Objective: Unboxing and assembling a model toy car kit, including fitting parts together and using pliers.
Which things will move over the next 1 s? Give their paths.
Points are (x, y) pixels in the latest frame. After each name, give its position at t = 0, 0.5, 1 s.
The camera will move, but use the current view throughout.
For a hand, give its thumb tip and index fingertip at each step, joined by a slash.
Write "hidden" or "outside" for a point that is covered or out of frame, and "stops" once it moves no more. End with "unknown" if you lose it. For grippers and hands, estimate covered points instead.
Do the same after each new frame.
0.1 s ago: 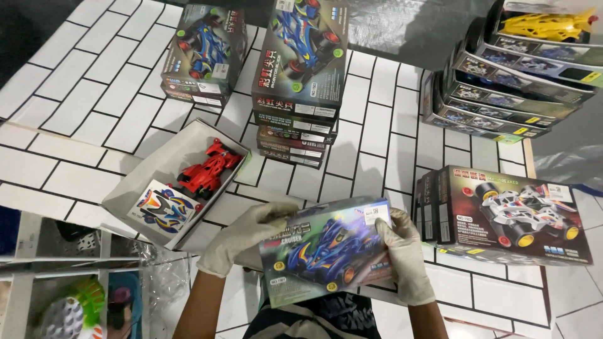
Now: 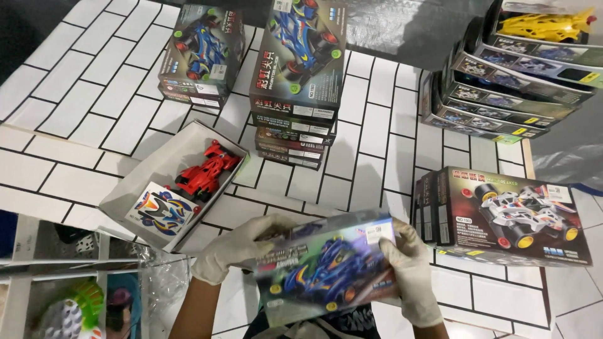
blue Cruiser toy car box: (328, 269) (332, 298) (375, 272)
left hand: (274, 242)/(295, 233) (266, 233)/(309, 252) (293, 256)/(307, 252)
right hand: (381, 245)/(384, 229) (395, 282)/(408, 277) (454, 282)/(462, 264)

